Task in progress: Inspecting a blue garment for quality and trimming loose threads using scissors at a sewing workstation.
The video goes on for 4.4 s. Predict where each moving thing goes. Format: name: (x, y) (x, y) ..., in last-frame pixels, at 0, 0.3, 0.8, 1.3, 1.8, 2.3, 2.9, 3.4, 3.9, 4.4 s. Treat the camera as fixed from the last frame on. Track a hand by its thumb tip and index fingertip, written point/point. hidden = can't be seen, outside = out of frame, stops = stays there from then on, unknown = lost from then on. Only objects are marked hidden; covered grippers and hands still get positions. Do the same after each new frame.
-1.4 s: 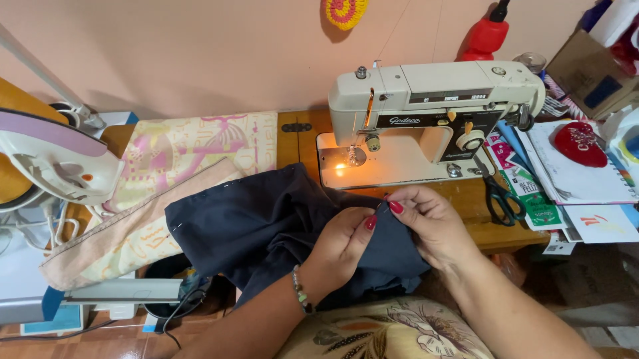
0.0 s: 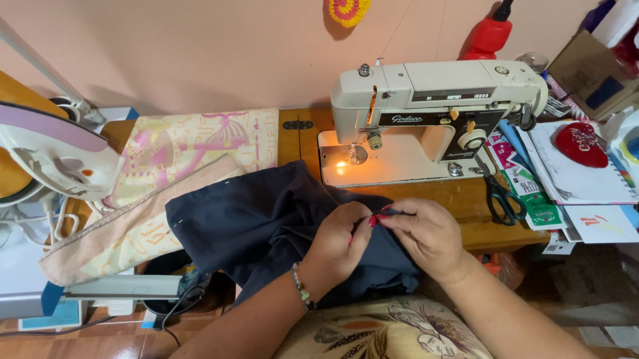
left hand: (371, 216)/(373, 216) (377, 224)/(380, 222) (378, 225)/(383, 227) (377, 225)/(384, 230) (376, 226)/(386, 231) (375, 226)/(383, 228) (385, 234)/(383, 212) (379, 237)/(360, 230) (372, 233)/(360, 233) (383, 255)/(377, 240)
right hand: (391, 219)/(382, 217) (397, 207)/(395, 203) (399, 205)/(395, 207) (397, 205)/(392, 208) (396, 212)/(395, 212) (405, 201)/(398, 201) (410, 194)/(409, 203) (474, 203)/(468, 194) (487, 214)/(480, 210) (511, 239)/(497, 240)

